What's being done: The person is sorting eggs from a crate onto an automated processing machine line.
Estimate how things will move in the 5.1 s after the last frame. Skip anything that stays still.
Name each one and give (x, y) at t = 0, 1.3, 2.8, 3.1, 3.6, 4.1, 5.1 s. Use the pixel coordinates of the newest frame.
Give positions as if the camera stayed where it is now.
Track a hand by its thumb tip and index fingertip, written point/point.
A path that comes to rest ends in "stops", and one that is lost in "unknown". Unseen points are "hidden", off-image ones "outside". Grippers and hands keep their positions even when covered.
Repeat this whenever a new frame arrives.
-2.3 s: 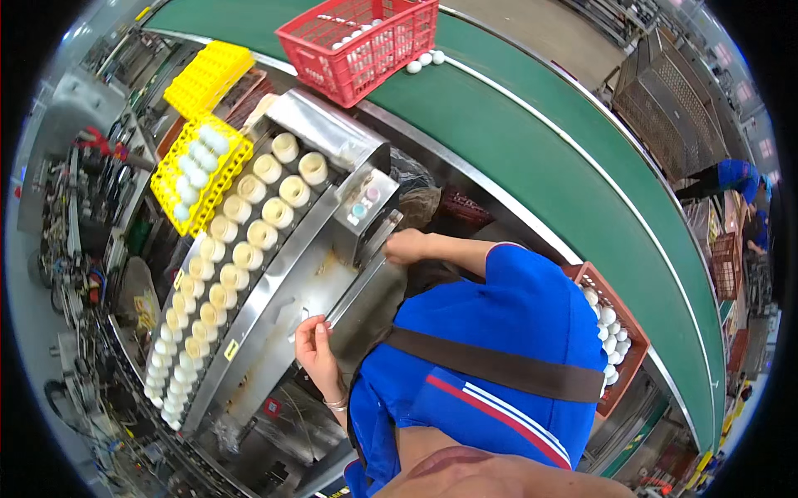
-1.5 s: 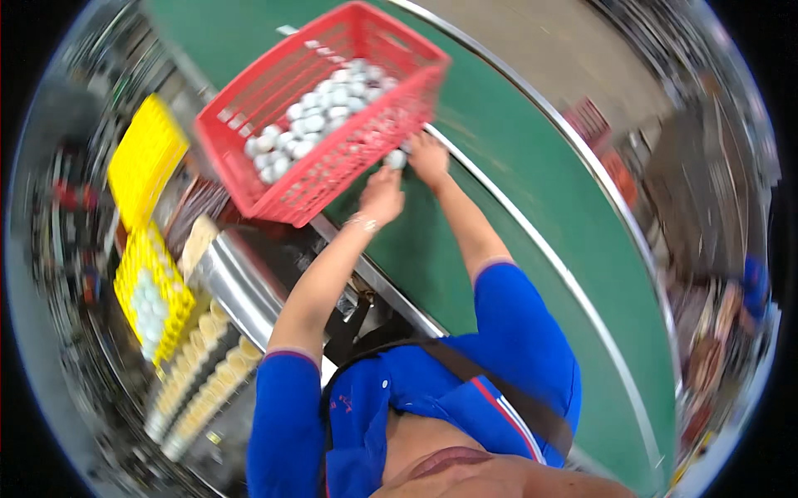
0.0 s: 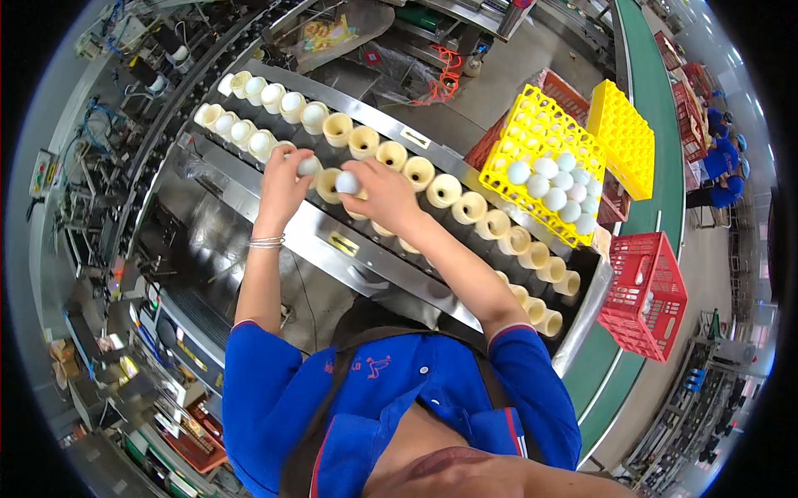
pair of pale eggs: hidden hidden outside (463, 487) (418, 269) (271, 154) hidden
pair of pale eggs: hidden hidden outside outside (480, 323) (325, 135) hidden
left hand: (311, 177)/(310, 154) (513, 440)/(521, 443) outside (479, 488)/(466, 493) (422, 267)/(429, 242) (271, 130)/(278, 126) (479, 381)/(473, 385)
right hand: (344, 199)/(347, 170) (475, 488)/(478, 488) (375, 496)/outside outside (459, 335)/(479, 311) (311, 155)/(315, 140) (497, 435)/(501, 436)

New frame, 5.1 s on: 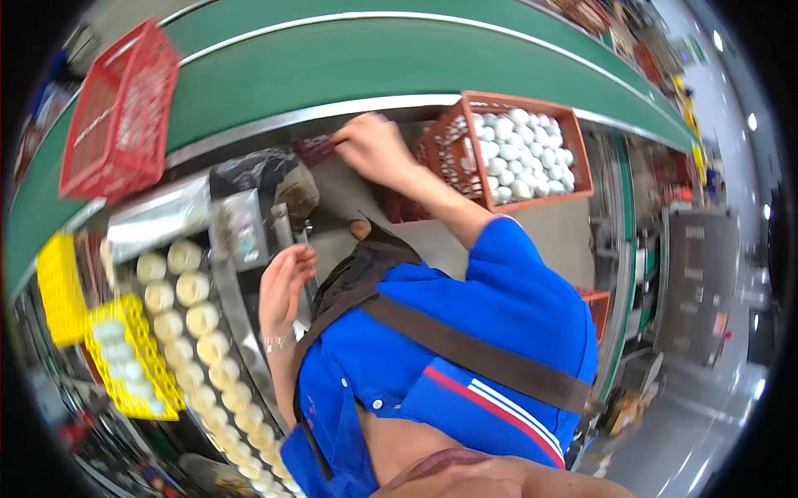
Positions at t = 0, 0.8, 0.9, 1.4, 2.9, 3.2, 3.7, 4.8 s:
orange-brown plastic egg crate: (521, 154) (522, 175) (524, 173) (506, 163) (406, 138) stops
pair of pale eggs: hidden hidden hidden hidden (378, 150) (367, 137) (251, 368) outside
pair of pale eggs: hidden hidden hidden hidden hidden (469, 109) (248, 297) (250, 474)
left hand: (289, 257)/(302, 247) (427, 174)/(430, 191) (432, 174)/(430, 188) (407, 162)/(412, 180) (380, 174)/(379, 153) (375, 166)/(378, 140) (234, 384)/(236, 354) (275, 496)/outside
right hand: (343, 149)/(340, 140) (552, 198)/(555, 200) (553, 199)/(556, 200) (538, 188)/(539, 189) (461, 161)/(451, 136) (458, 146)/(448, 124) (273, 308)/(237, 298) (262, 477)/(245, 471)

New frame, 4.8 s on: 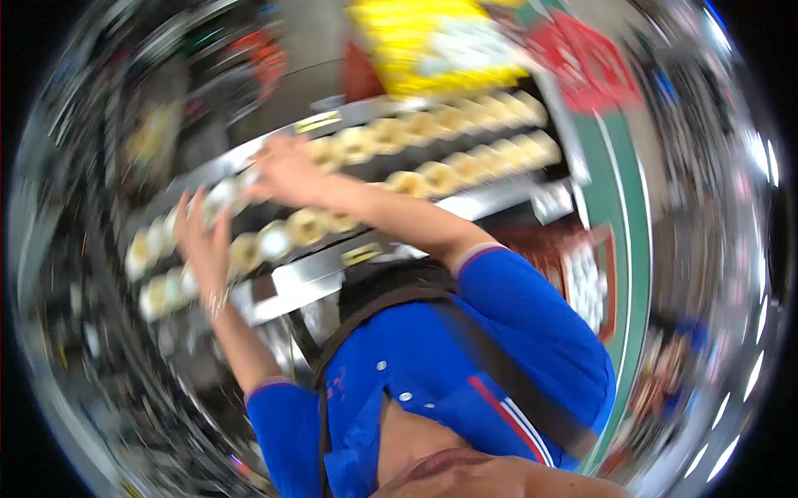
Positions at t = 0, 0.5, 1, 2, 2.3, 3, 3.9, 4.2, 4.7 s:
pair of pale eggs: hidden hidden (565, 244) (477, 208) (193, 287) (230, 254) hidden hidden hidden
pair of pale eggs: hidden hidden (573, 270) (532, 199) (292, 241) (223, 202) hidden hidden hidden
pair of pale eggs: hidden hidden hidden hidden hidden hidden (551, 251) (547, 247) (551, 288)
pair of pale eggs: hidden hidden hidden hidden hidden hidden hidden (588, 287) (566, 299)
left hand: (221, 217)/(204, 194) (547, 261)/(557, 253) (559, 259)/(559, 255) (474, 209)/(474, 184) (204, 282)/(180, 282) (250, 262)/(235, 238) (538, 280)/(549, 266) (534, 262)/(545, 258) (558, 296)/(549, 281)
right hand: (252, 197)/(253, 170) (575, 246)/(584, 238) (559, 282)/(569, 268) (519, 220)/(523, 192) (317, 264)/(295, 235) (242, 214)/(235, 199) (581, 272)/(593, 270) (583, 290)/(585, 284) (553, 313)/(560, 298)

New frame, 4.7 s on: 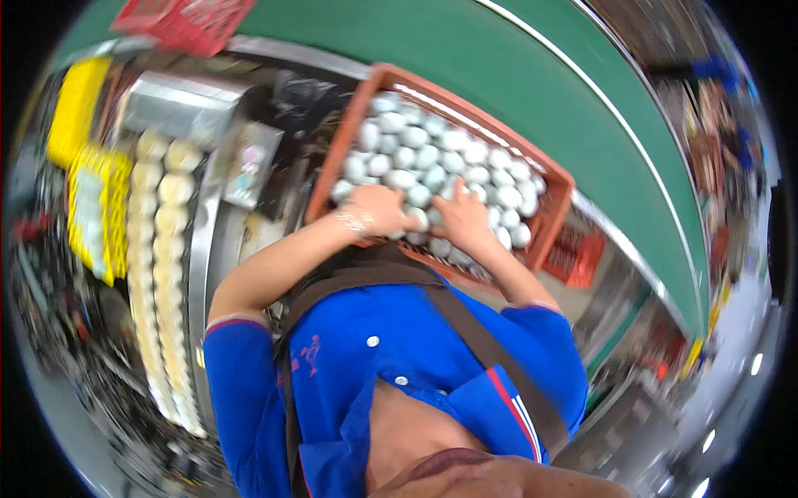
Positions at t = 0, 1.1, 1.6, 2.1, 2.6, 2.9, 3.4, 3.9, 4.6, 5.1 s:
pair of pale eggs: (394, 217) (180, 386) (147, 362) hidden hidden hidden hidden hidden hidden hidden
pair of pale eggs: (449, 199) (165, 355) (137, 330) hidden hidden hidden hidden hidden hidden hidden
pair of pale eggs: hidden hidden hidden hidden (369, 195) (373, 197) (377, 199) (377, 176) (181, 401) (172, 381)
pair of pale eggs: hidden hidden hidden hidden hidden (424, 193) (430, 216) (497, 184) (164, 361) (150, 351)
left hand: (408, 222)/(390, 207) (183, 384)/(172, 382) (153, 364)/(143, 360) (174, 294)/(166, 275) (381, 226)/(379, 187) (370, 226)/(384, 196) (373, 224)/(381, 203) (357, 176)/(375, 162) (180, 396)/(176, 401) (176, 383)/(166, 383)
right hand: (438, 231)/(438, 203) (169, 364)/(161, 358) (137, 339)/(136, 336) (269, 173)/(264, 167) (417, 189)/(421, 180) (413, 223)/(423, 192) (426, 234)/(438, 205) (479, 203)/(484, 174) (179, 361)/(162, 360) (149, 356)/(142, 348)

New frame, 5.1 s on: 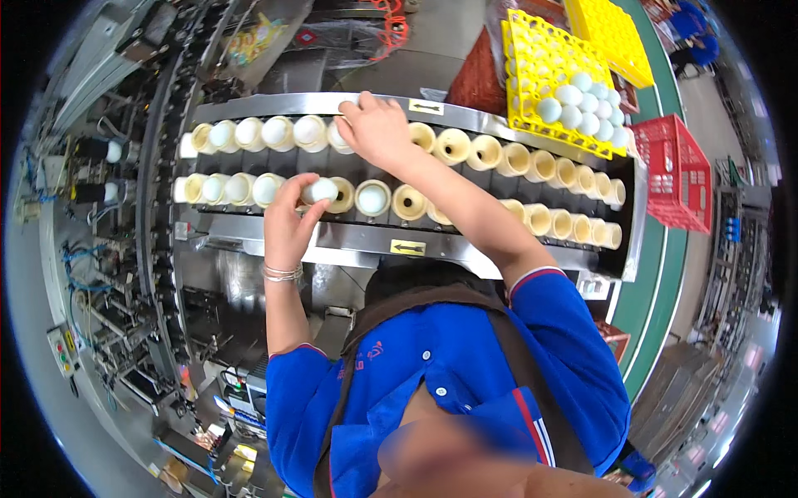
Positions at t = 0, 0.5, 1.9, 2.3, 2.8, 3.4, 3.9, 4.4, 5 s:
pair of pale eggs: hidden hidden (570, 358) (613, 354) (335, 188) (323, 121) hidden hidden hidden
pair of pale eggs: hidden hidden (565, 405) (596, 380) (433, 199) (378, 133) hidden hidden hidden
left hand: (320, 201)/(310, 178) (296, 159)/(291, 142) (561, 359)/(575, 357) (606, 366)/(617, 346) (344, 203)/(330, 176) (341, 121)/(322, 108) (479, 168)/(476, 154) (551, 362)/(565, 364) (542, 359)/(552, 360)
right hand: (337, 131)/(344, 114) (552, 233)/(560, 224) (565, 397)/(565, 407) (591, 377)/(602, 376) (439, 232)/(435, 195) (380, 137)/(382, 115) (584, 288)/(590, 282) (545, 372)/(565, 363) (545, 371)/(560, 362)

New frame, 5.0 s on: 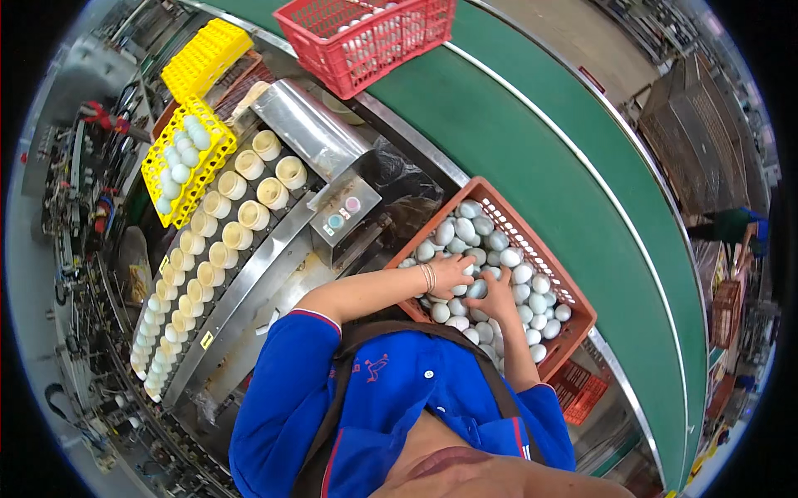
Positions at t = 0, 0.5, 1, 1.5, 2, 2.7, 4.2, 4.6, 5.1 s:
pair of pale eggs: (463, 274) (462, 246) (156, 335) (145, 319) (163, 322) hidden hidden hidden hidden
pair of pale eggs: (483, 281) (504, 247) (184, 279) (166, 270) (168, 275) hidden hidden hidden hidden
pair of pale eggs: hidden hidden hidden hidden hidden hidden (478, 221) (428, 252) (167, 328)
pair of pale eggs: hidden hidden hidden hidden hidden hidden (521, 274) (534, 268) (193, 285)
left hand: (448, 297)/(468, 284) (464, 249)/(477, 236) (166, 326)/(153, 327) (150, 317)/(142, 315) (168, 327)/(159, 318) (307, 253)/(313, 234) (467, 223)/(476, 210) (420, 249)/(435, 239) (173, 328)/(160, 323)
right hand: (468, 303)/(482, 276) (477, 268)/(494, 239) (202, 308)/(178, 277) (173, 282)/(163, 278) (177, 285)/(166, 278) (487, 264)/(503, 247) (513, 263)/(526, 266) (521, 269)/(528, 263) (203, 310)/(189, 286)

